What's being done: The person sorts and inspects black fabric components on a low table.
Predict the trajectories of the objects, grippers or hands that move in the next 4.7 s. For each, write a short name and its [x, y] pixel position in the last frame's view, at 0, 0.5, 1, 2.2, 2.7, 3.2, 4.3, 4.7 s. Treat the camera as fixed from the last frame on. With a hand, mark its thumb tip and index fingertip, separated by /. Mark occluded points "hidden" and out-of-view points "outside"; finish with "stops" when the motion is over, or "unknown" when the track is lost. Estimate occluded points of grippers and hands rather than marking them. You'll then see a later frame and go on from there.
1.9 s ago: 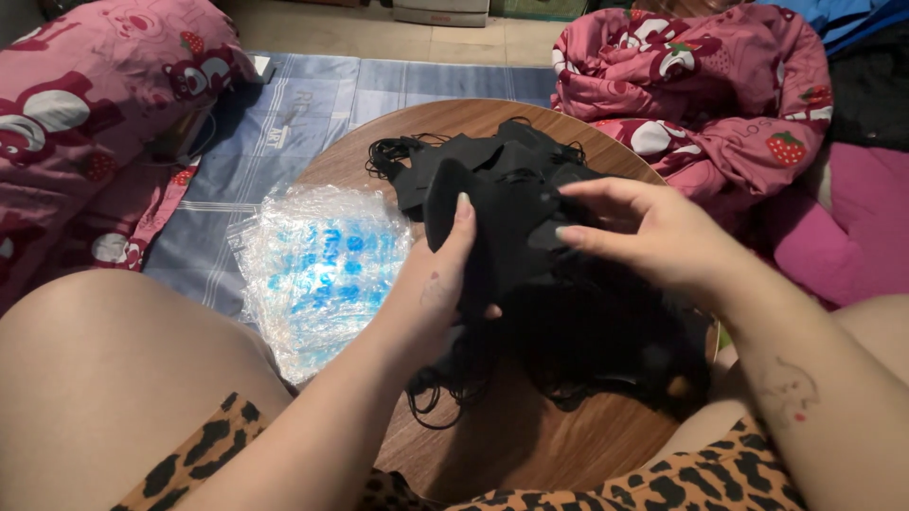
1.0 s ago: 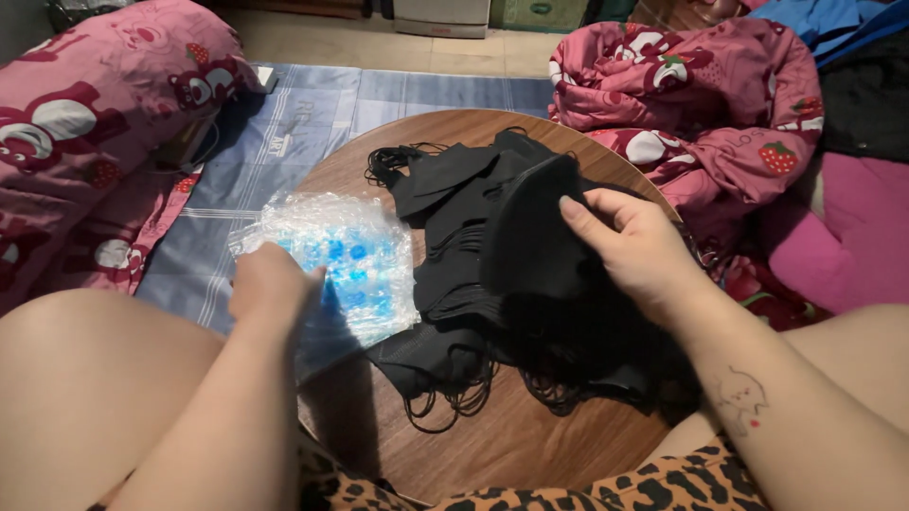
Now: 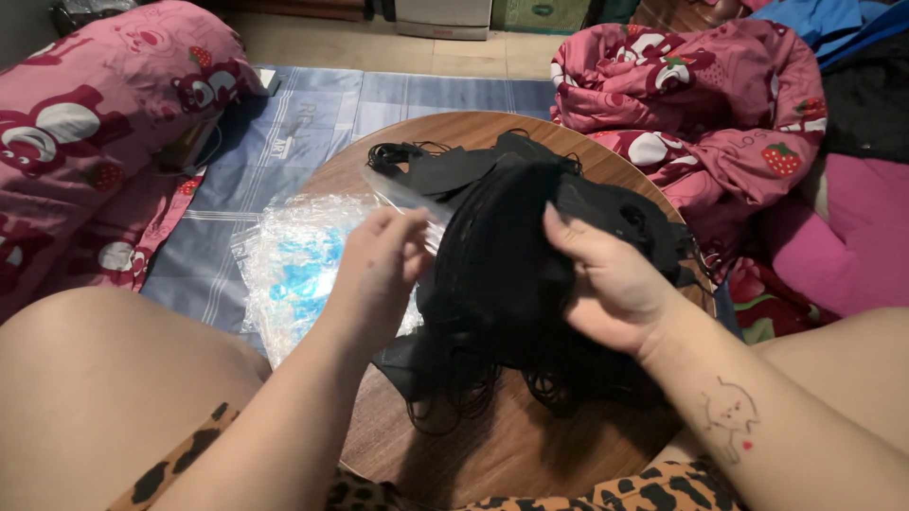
stack of black face masks: [497, 253] [528, 253] [490, 269] [538, 256] [525, 234] [530, 253] [521, 272] [458, 206]
clear plastic bag: [415, 213] [445, 215] [481, 178] [490, 178] [490, 206] [527, 246] [516, 258] [450, 188]
left hand: [427, 213]/[423, 227] [384, 185]/[422, 187] [456, 194]/[486, 189] [523, 272]/[540, 226] [535, 272]/[544, 229] [609, 332]/[615, 283] [495, 222]/[493, 253] [431, 199]/[454, 201]
right hand: [538, 208]/[505, 211] [555, 217]/[539, 214] [527, 258]/[507, 236] [561, 207]/[557, 208] [529, 230]/[515, 216] [541, 239]/[549, 229] [548, 226]/[539, 221] [554, 198]/[533, 214]

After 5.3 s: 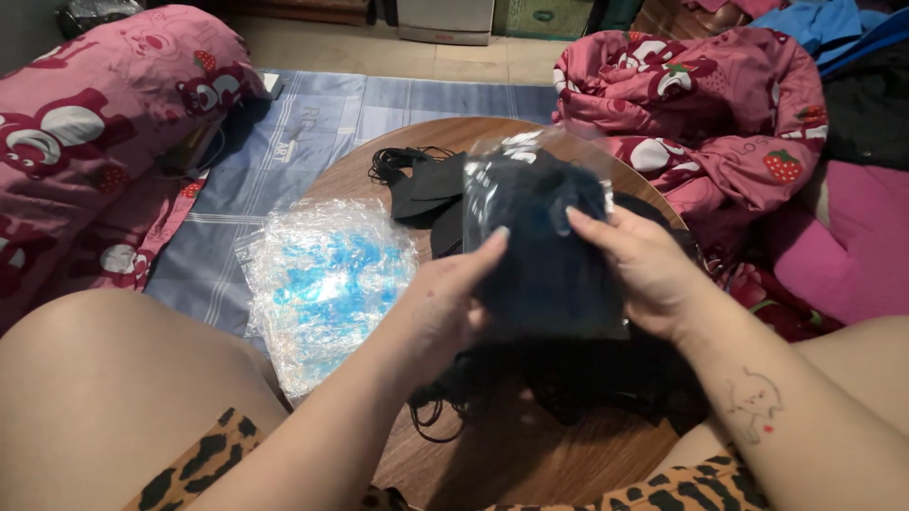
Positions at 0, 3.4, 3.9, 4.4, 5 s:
left hand: [518, 228]/[536, 261] [516, 307]/[521, 321] [516, 311]/[520, 323] [511, 299]/[517, 320] [496, 261]/[506, 280]
right hand: [564, 209]/[550, 212] outside unknown

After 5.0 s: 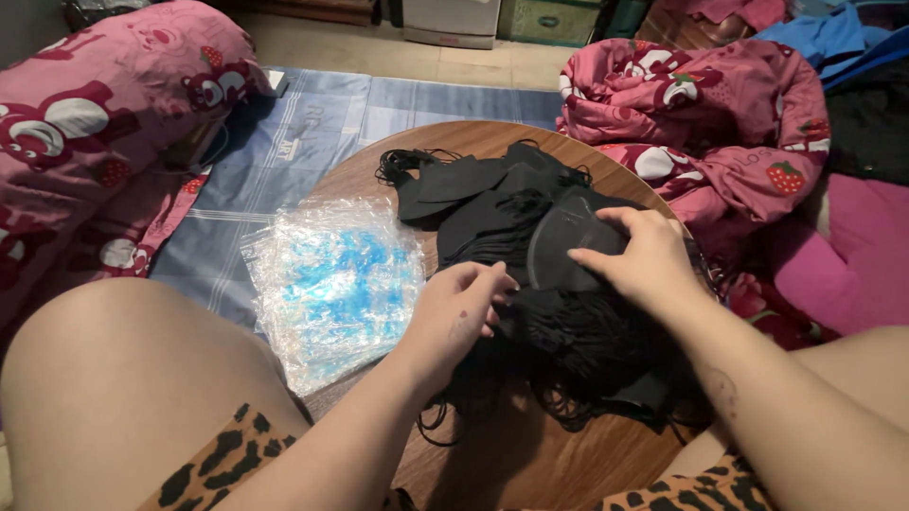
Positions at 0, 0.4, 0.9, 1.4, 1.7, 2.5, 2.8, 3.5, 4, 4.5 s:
black face mask: [571, 244] [571, 246] [571, 247] [526, 280] [518, 271] [516, 272] [514, 275] [485, 244] hidden hidden
black face mask: hidden hidden hidden hidden [578, 227] [583, 227] [599, 201] [539, 251] [521, 277] [526, 283]
left hand: [502, 268]/[511, 287] [500, 269]/[510, 282] [491, 252]/[500, 264] [527, 249]/[539, 284] [507, 241]/[516, 271] [504, 245]/[516, 277] [500, 249]/[524, 276] [501, 230]/[519, 266] [532, 254]/[530, 277] [524, 256]/[529, 282]
right hand: [577, 256]/[602, 214] [578, 256]/[594, 211] [594, 220]/[604, 208] [538, 246]/[543, 236] [579, 256]/[604, 217] [582, 255]/[614, 228] [631, 182]/[639, 173] [576, 229]/[583, 208] [540, 255]/[537, 229] [538, 254]/[539, 223]

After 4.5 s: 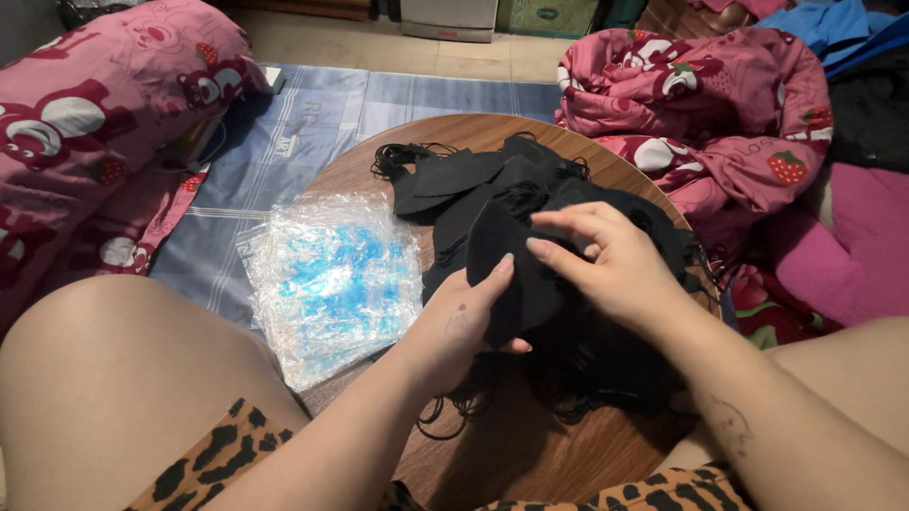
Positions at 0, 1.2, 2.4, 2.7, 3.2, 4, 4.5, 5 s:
black face mask: hidden [585, 216] [522, 265] [526, 270] [532, 277] [499, 256] [511, 265] [516, 270]
black face mask: hidden hidden hidden hidden hidden [588, 216] [588, 216] [620, 194]
left hand: [518, 250]/[525, 276] [493, 248]/[509, 272] [524, 238]/[534, 274] [526, 242]/[535, 278] [534, 266]/[538, 296] [480, 223]/[503, 266] [498, 237]/[510, 273] [497, 240]/[520, 276]
right hand: [533, 248]/[534, 216] [581, 237]/[607, 213] [534, 235]/[534, 213] [535, 235]/[535, 217] [517, 248]/[516, 193] [582, 255]/[582, 214] [600, 257]/[599, 228] [655, 184]/[648, 181]

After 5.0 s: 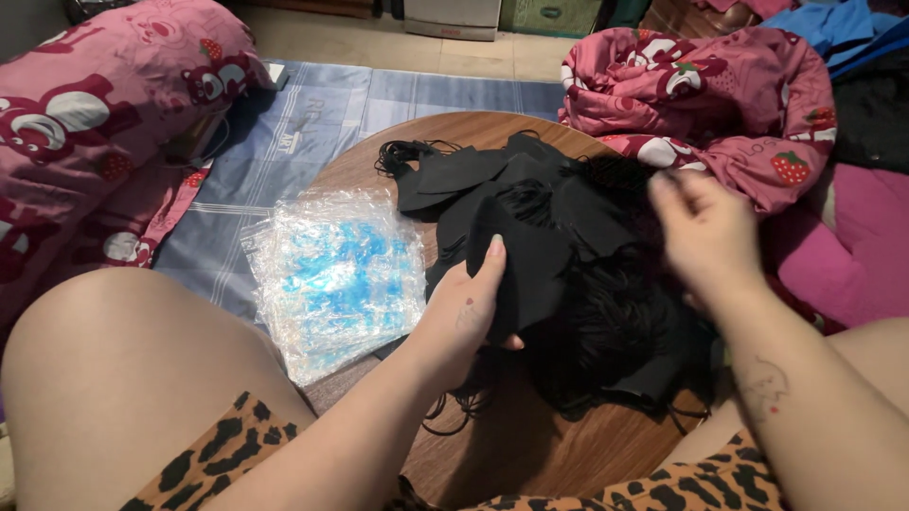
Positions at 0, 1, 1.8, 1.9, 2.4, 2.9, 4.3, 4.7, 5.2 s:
black face mask: [521, 267] [488, 233] hidden hidden hidden hidden hidden hidden hidden
black face mask: [625, 192] [555, 246] [538, 266] [540, 267] [533, 270] [546, 288] [514, 261] stops
black face mask: hidden hidden hidden hidden hidden hidden [596, 215] [598, 216] [666, 163]
left hand: [502, 237]/[524, 273] [519, 238]/[544, 262] [545, 232]/[550, 275] [547, 237]/[550, 278] [529, 237]/[538, 276] [551, 270]/[548, 296] [506, 226]/[513, 264] [508, 226]/[517, 266] [501, 234]/[533, 251]
right hand: [660, 182]/[653, 179] [593, 208]/[590, 190] [560, 234]/[556, 214] [558, 235]/[553, 215] [573, 230]/[571, 204] [526, 244]/[507, 201] [601, 253]/[598, 223] [617, 247]/[610, 225] [716, 137]/[721, 173]

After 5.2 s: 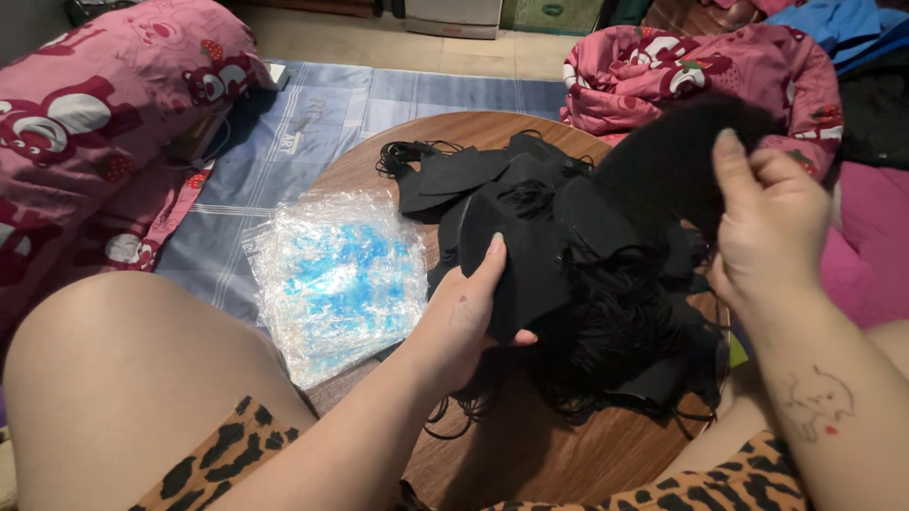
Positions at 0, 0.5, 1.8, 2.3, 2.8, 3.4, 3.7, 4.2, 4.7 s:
black face mask: [517, 263] [483, 235] hidden hidden hidden hidden hidden hidden hidden
black face mask: [670, 163] [550, 250] [542, 278] [541, 273] [504, 256] [510, 260] [512, 260] [513, 262] [479, 235]
black face mask: hidden hidden hidden hidden [596, 218] [596, 218] [607, 214] [662, 169] [550, 244]
left hand: [504, 237]/[536, 253] [532, 226]/[538, 265] [549, 275]/[544, 304] [523, 240]/[528, 278] [497, 216]/[507, 258] [503, 222]/[509, 263] [503, 225]/[512, 267] [501, 234]/[530, 262] [520, 221]/[530, 258]
right hand: [721, 137]/[726, 173] [557, 220]/[559, 185] [518, 264]/[500, 209] [549, 260]/[543, 202] [588, 249]/[606, 203] [612, 232]/[608, 213] [616, 232]/[615, 215] [704, 151]/[700, 185] [567, 222]/[578, 189]

